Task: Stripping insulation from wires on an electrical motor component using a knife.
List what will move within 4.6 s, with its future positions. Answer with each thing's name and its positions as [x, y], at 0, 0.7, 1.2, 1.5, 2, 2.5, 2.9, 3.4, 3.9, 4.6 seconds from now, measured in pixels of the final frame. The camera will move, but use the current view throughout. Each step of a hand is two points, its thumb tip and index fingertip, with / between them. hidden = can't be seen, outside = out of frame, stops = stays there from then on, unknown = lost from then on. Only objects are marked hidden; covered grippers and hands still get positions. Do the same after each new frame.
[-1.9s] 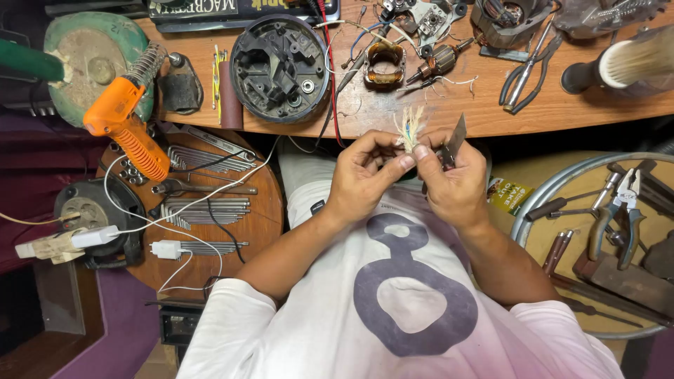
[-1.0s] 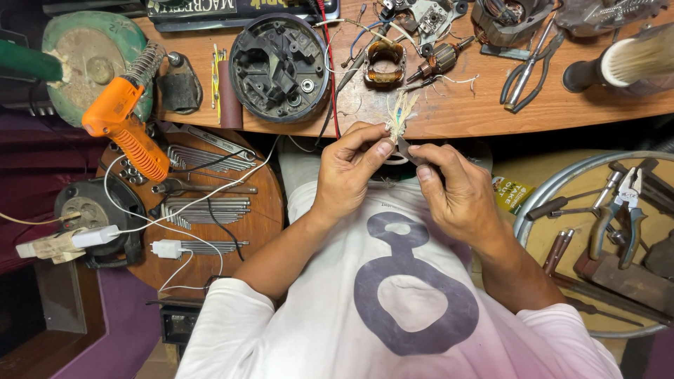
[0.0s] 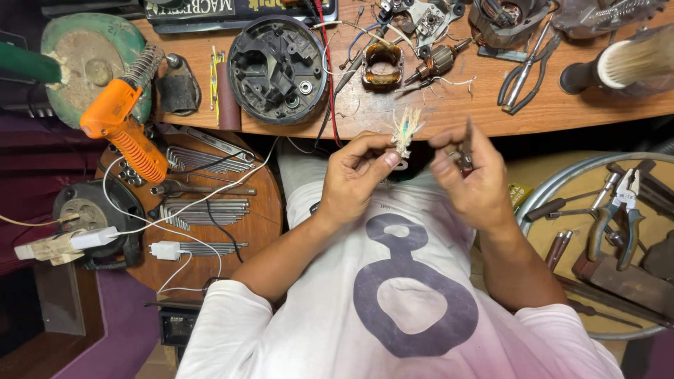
red-handled utility knife: [465, 157] [429, 160] [439, 144] [443, 150] [441, 154] [453, 154] [444, 145] [435, 175] [417, 158] [433, 175]
frayed white cable with coloured wires: [404, 137] [404, 141] [401, 143] [404, 139] [410, 141] [397, 137] [414, 138] [395, 127] [392, 126] [399, 129]
left hand: [397, 159]/[400, 143] [400, 151]/[405, 143] [392, 154]/[395, 156] [388, 157]/[377, 145] [387, 165]/[384, 152] [401, 160]/[398, 142] [404, 161]/[410, 157] [392, 151]/[400, 137] stops
right hand: [435, 158]/[436, 138] [408, 150]/[409, 149] [414, 137]/[414, 137] [432, 127]/[422, 126] [437, 118]/[431, 122] [410, 146]/[417, 126] [422, 138]/[420, 132] [442, 155]/[437, 121] [422, 164]/[415, 129] [438, 147]/[424, 128]

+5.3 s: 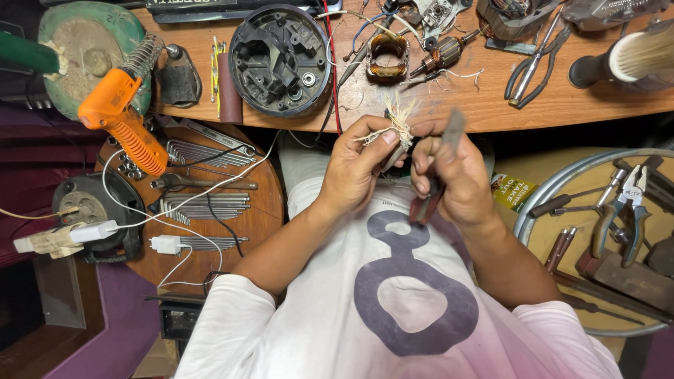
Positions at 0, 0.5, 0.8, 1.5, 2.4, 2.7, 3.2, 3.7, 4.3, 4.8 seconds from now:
red-handled utility knife: [436, 172] [439, 163] [418, 153] [413, 153] [418, 149] [414, 153] [412, 150] [419, 155] [427, 142] [446, 150]
frayed white cable with coloured wires: [398, 126] [398, 127] [391, 127] [387, 127] [388, 135] [388, 138] [384, 140] [389, 142] [403, 163] [406, 135]
left hand: [394, 136]/[398, 130] [392, 136]/[396, 129] [390, 136]/[391, 125] [387, 131]/[387, 123] [395, 151]/[390, 137] [397, 155]/[390, 139] [400, 154]/[384, 149] [394, 159]/[385, 153] [415, 176]/[399, 172] [403, 146]/[410, 145]
right hand: [439, 150]/[420, 136] [452, 137]/[422, 132] [426, 166]/[416, 144] [425, 166]/[411, 149] [426, 161]/[415, 143] [422, 165]/[410, 148] [422, 163]/[411, 148] [433, 166]/[423, 149] [431, 150]/[421, 134] [416, 145]/[415, 146]

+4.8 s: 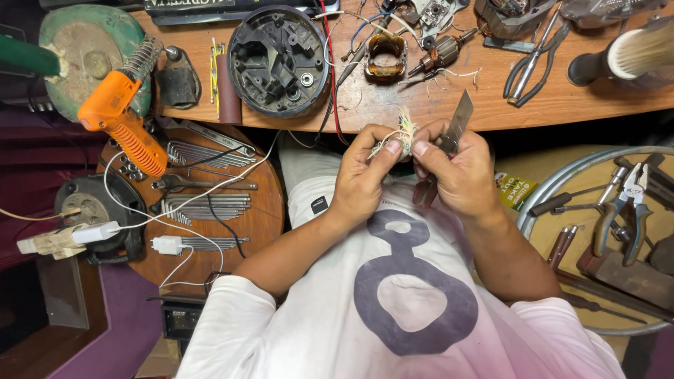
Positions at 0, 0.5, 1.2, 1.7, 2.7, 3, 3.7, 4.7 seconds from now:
red-handled utility knife: [444, 149] [435, 150] [446, 151] [455, 153] [455, 162] [426, 156] [415, 156] [434, 168]
frayed white cable with coloured wires: [404, 135] [401, 136] [418, 138] [419, 124] [407, 124] [403, 125] [400, 127] [409, 129]
left hand: [401, 146]/[408, 144] [396, 141]/[400, 143] [395, 149]/[401, 139] [406, 155]/[409, 143] [399, 147]/[404, 129] [401, 150]/[403, 132] [405, 154]/[397, 133] [428, 160]/[422, 134]
right hand: [414, 144]/[414, 145] [410, 143]/[410, 146] [436, 121]/[428, 125] [415, 147]/[439, 116] [466, 132]/[452, 121] [434, 160]/[433, 147] [424, 164]/[420, 135] [442, 146]/[425, 138]

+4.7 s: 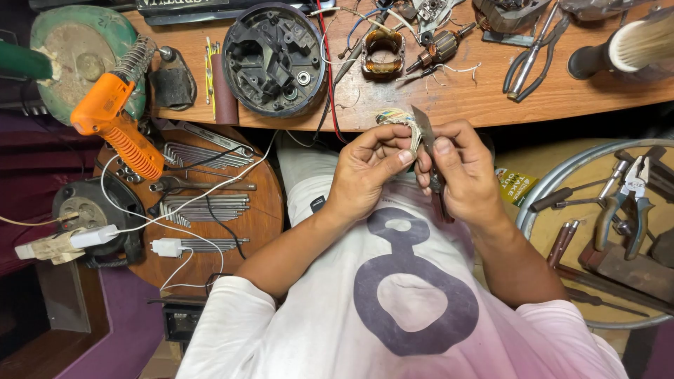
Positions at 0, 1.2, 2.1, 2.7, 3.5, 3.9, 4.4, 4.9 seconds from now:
red-handled utility knife: [433, 165] [443, 173] [418, 152] [462, 142] [446, 149] [454, 143] [450, 141] [454, 135]
frayed white cable with coloured wires: [408, 125] [413, 132] [407, 130] [414, 128] [415, 134] [412, 130] [417, 141] [410, 135]
left hand: [427, 157]/[421, 130] [413, 161]/[410, 138] [410, 155]/[408, 139] [410, 159]/[410, 138] [401, 153]/[404, 142] [406, 146]/[406, 143] [417, 158]/[418, 155] [407, 141]/[409, 139]
right hand: [441, 143]/[424, 135] [451, 143]/[435, 140] [428, 156]/[425, 136] [429, 135]/[431, 131] [430, 139]/[423, 136] [425, 133]/[421, 136] [420, 127]/[422, 134] [427, 125]/[428, 127]

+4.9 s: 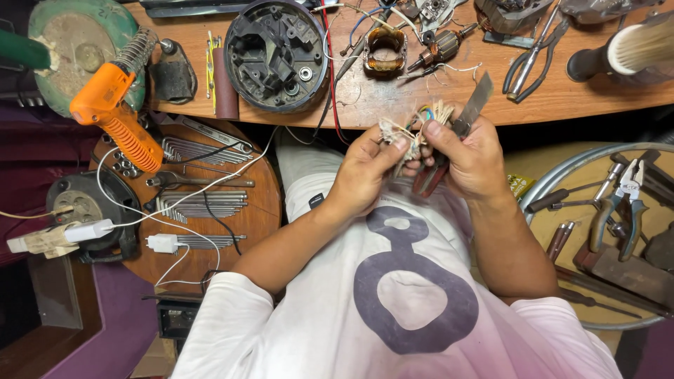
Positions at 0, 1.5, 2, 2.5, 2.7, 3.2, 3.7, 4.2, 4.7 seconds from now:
red-handled utility knife: [455, 135] [417, 159] [417, 159] [419, 151] [436, 170] [418, 156] [424, 146] [421, 154] [427, 151]
frayed white cable with coloured wires: [411, 135] [396, 126] [396, 123] [401, 126] [404, 125] [396, 124] [401, 147] [400, 125] [406, 128]
left hand: [408, 140]/[411, 138] [404, 157]/[400, 122] [402, 158]/[399, 124] [407, 161]/[407, 136] [417, 162]/[419, 130] [406, 157]/[403, 132] [415, 168]/[411, 146] [410, 157]/[408, 129] [414, 165]/[415, 144]
right hand: [428, 125]/[429, 127] [425, 165]/[423, 133] [421, 164]/[415, 137] [423, 156]/[420, 138] [439, 148]/[424, 138] [423, 163]/[421, 136] [425, 154]/[426, 139] [426, 159]/[423, 134] [436, 151]/[431, 136]

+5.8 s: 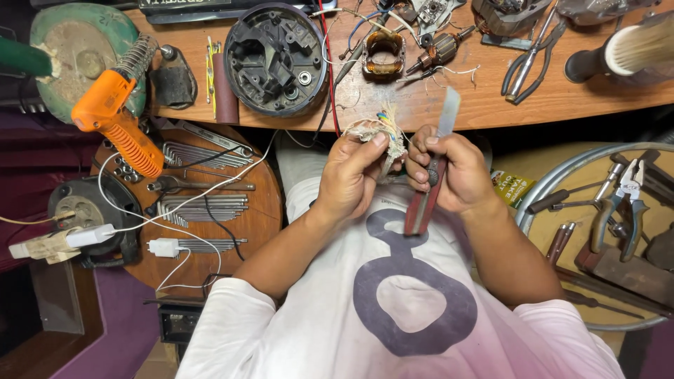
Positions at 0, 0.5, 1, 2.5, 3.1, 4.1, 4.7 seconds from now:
red-handled utility knife: [435, 165] [444, 145] [470, 138] [522, 134] [564, 142] [605, 81] [476, 168]
frayed white cable with coloured wires: [388, 133] [407, 140] [422, 131] [343, 106] [427, 145] [398, 141] [420, 151]
left hand: [386, 138]/[387, 135] [405, 142]/[408, 145] [410, 155]/[385, 132] [275, 102]/[292, 94] [412, 165]/[413, 166] [378, 160]/[399, 155] [395, 151]/[403, 146]
right hand: [425, 140]/[420, 147] [423, 134]/[419, 139] [440, 123]/[443, 124] [481, 143]/[494, 138] [619, 39]/[581, 44] [541, 73]/[627, 13] [424, 168]/[432, 165]

